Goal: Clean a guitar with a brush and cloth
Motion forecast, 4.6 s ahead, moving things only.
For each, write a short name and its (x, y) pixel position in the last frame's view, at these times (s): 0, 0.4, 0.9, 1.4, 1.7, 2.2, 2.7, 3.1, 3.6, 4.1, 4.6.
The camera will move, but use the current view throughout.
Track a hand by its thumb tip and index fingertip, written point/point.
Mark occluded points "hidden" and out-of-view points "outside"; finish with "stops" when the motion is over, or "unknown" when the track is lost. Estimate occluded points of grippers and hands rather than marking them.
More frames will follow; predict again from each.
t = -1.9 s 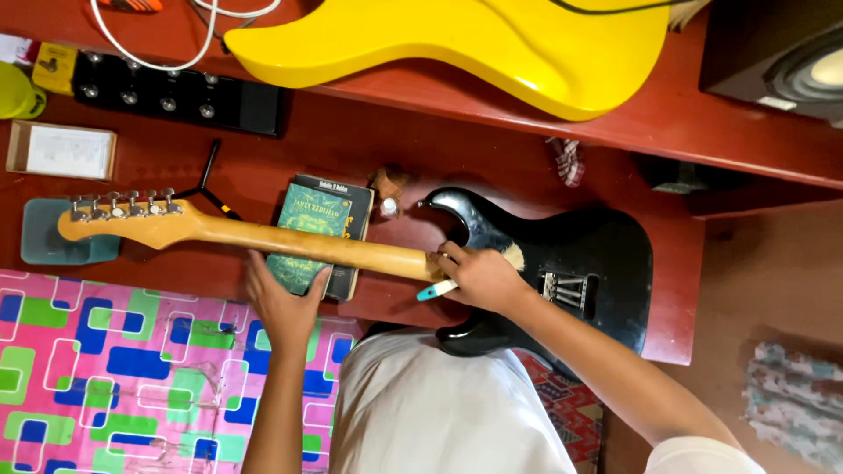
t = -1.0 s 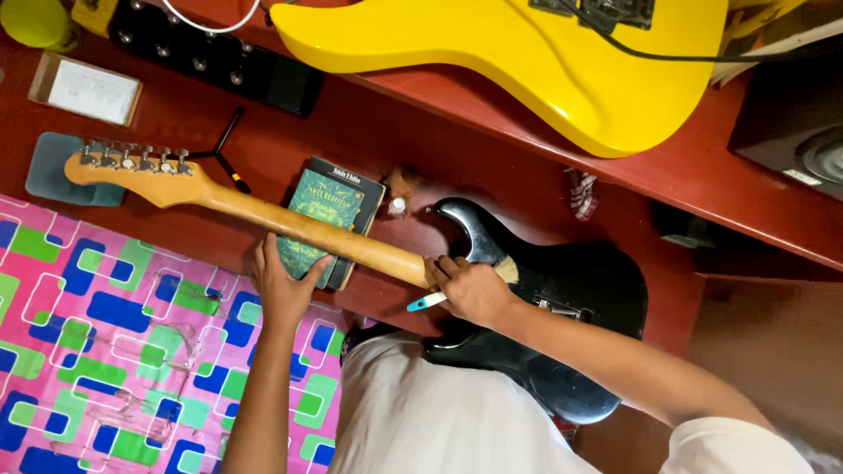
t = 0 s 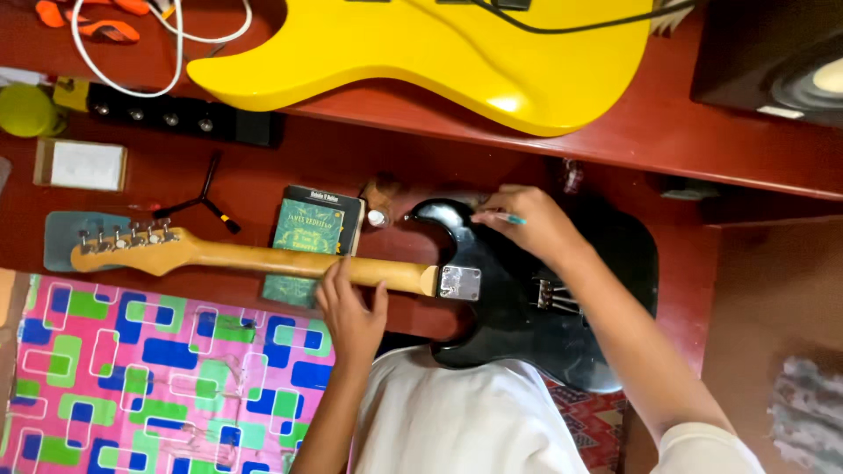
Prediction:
small brush with white and teal handle: (498, 216) (643, 217) (683, 344) (514, 416) (587, 397) (488, 401) (466, 395) (485, 320) (444, 279) (608, 317) (450, 337)
left hand: (385, 286)/(349, 257) (510, 322)/(506, 287) (535, 316)/(538, 291) (454, 348)/(484, 339) (408, 366)/(436, 354) (438, 399)/(458, 362) (425, 384)/(427, 382) (423, 346)/(429, 321) (425, 327)/(426, 316) (453, 332)/(455, 320) (390, 317)/(394, 306)
right hand: (474, 217)/(476, 213) (632, 221)/(636, 216) (673, 337)/(667, 329) (500, 410)/(501, 393) (575, 397)/(578, 383) (474, 380)/(474, 373) (426, 394)/(443, 373) (478, 324)/(481, 317) (431, 298)/(430, 278) (596, 307)/(603, 311) (424, 348)/(423, 334)

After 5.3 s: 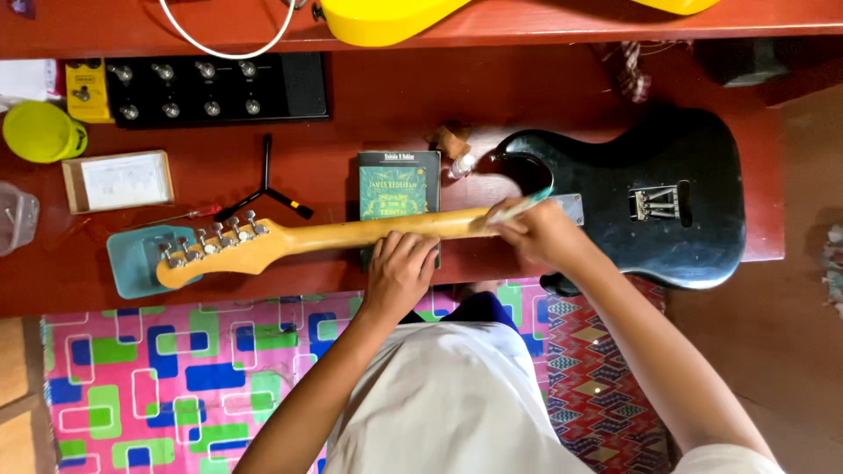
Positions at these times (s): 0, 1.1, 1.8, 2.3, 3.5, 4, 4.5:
small brush with white and teal handle: (516, 208) (456, 219) (372, 218) (330, 211) (217, 310) (256, 302) (193, 226)
left hand: (437, 252)/(438, 243) (427, 263)/(435, 246) (358, 283)/(364, 276) (310, 297)/(318, 294) (268, 328)/(260, 321) (193, 348)/(205, 345) (186, 339)/(193, 338)
right hand: (498, 229)/(499, 223) (462, 226)/(471, 221) (371, 254)/(362, 242) (318, 238)/(338, 227) (218, 282)/(220, 284) (242, 278)/(244, 267) (153, 250)/(188, 263)

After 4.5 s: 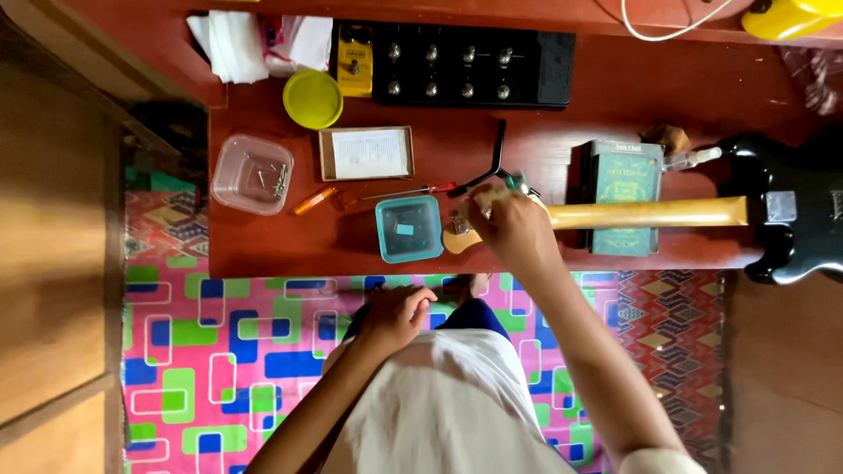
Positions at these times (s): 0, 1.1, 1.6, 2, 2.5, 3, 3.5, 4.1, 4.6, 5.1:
small brush with white and teal handle: (503, 188) (484, 174) (494, 165) (487, 179) (497, 161) (501, 162) (543, 141) (513, 153) (554, 155) (565, 185)
left hand: (424, 302)/(430, 301) (447, 268)/(441, 247) (457, 256)/(449, 252) (457, 256)/(448, 249) (457, 255)/(455, 251) (455, 258)/(455, 269) (454, 256)/(460, 271) (445, 255)/(463, 252) (447, 253)/(468, 253) (441, 260)/(468, 259)
right hand: (457, 208)/(485, 223) (462, 220)/(488, 221) (465, 211)/(485, 215) (471, 225)/(495, 226) (472, 192)/(494, 203) (483, 201)/(509, 214) (500, 185)/(519, 194) (512, 207)/(536, 212) (538, 200)/(554, 196) (549, 196)/(539, 191)

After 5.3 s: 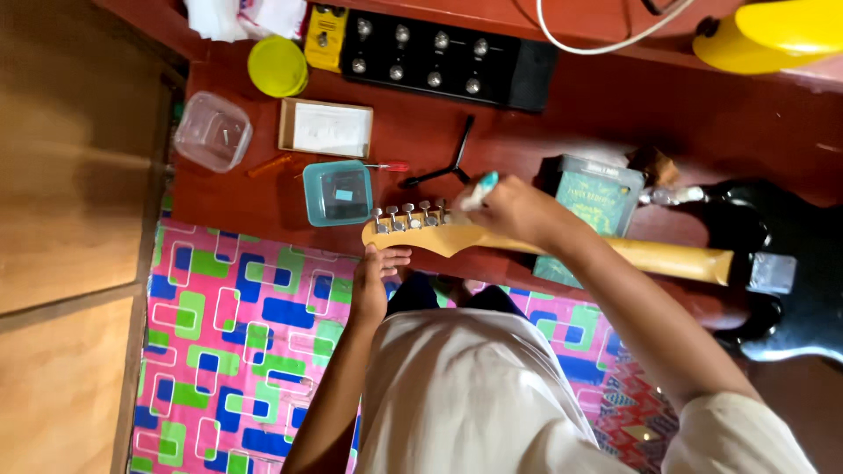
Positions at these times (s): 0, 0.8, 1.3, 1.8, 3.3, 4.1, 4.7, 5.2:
small brush with white and teal handle: (476, 194) (476, 184) (462, 162) (451, 166) (424, 178) (424, 168) (389, 197) (388, 183)
left hand: (370, 246)/(407, 254) (375, 247)/(409, 250) (374, 249)/(409, 250) (365, 244)/(390, 246) (380, 244)/(383, 270) (376, 246)/(386, 259) (357, 218)/(367, 217) (357, 241)/(356, 219)
right hand: (466, 217)/(456, 207) (440, 219)/(439, 208) (431, 204)/(435, 193) (439, 182)/(465, 178) (402, 207)/(404, 206) (400, 207)/(404, 194) (379, 245)/(402, 225) (366, 227)/(390, 218)

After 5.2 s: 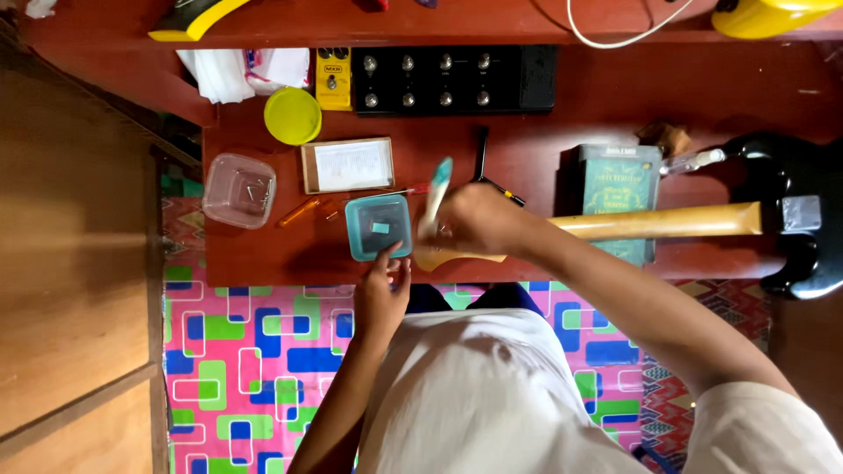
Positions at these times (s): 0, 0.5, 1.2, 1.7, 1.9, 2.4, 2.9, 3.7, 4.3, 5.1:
small brush with white and teal handle: (433, 201) (436, 185) (433, 172) (427, 176) (434, 164) (444, 155) stops
teal plastic container: (378, 226) (366, 217) (364, 217) (341, 240) stops
small clear spray bottle: (693, 161) (693, 161) (693, 161) (693, 161) (693, 161) (693, 161) (695, 164) (787, 226) (714, 223) (744, 245)
small clear bottle cap: hidden hidden hidden hidden hidden (722, 152) (751, 173) (793, 204) (656, 166) (530, 132)
small brown cloth: (666, 137) (666, 137) (666, 137) (666, 137) (666, 137) (666, 137) (666, 137) hidden hidden (699, 244)
left hand: (406, 265)/(400, 244) (393, 252)/(391, 239) (373, 252)/(371, 244) (342, 278)/(339, 265) (350, 278)/(344, 259) (419, 260)/(414, 256) (638, 192)/(664, 172) (796, 207)/(787, 189) (672, 181)/(635, 179) (656, 172)/(646, 167)
right hand: (424, 248)/(444, 234) (426, 230)/(448, 211) (453, 193)/(458, 182) (469, 176)/(469, 175) (475, 171)/(480, 166) (525, 225)/(522, 216) (681, 177)/(706, 164) (747, 233)/(779, 196) (694, 231)/(716, 185) (758, 251)/(753, 203)

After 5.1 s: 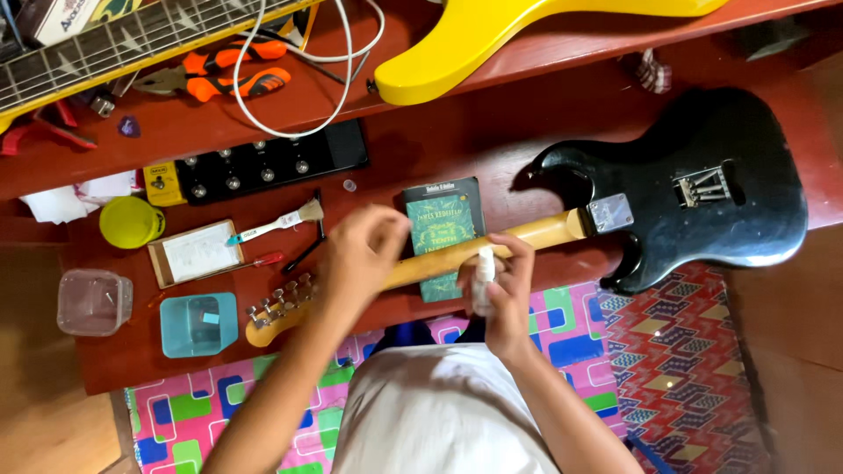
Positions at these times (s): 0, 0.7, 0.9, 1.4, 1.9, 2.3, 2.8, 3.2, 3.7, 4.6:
small clear spray bottle: (483, 280) (421, 301) (423, 305) (479, 312) (622, 240) (638, 215) (648, 176) (727, 146) (761, 229) hidden
small brown cloth: (468, 279) hidden hidden hidden (732, 213) (704, 215) (765, 177) outside (835, 169) (745, 145)
left hand: (407, 223)/(405, 218) (394, 306)/(421, 281) (412, 312)/(433, 287) (490, 326)/(494, 300) (639, 242)/(636, 224) (652, 218)/(662, 192) (661, 189)/(661, 165) (745, 157)/(749, 134) (779, 241)/(786, 220) (671, 242)/(676, 218)
right hand: (491, 285)/(495, 235) (496, 321)/(488, 240) (461, 277)/(429, 265) (478, 268)/(467, 256) (698, 238)/(695, 224) (717, 241)/(724, 233) outside/(832, 156) outside outside (749, 163)/(773, 153)

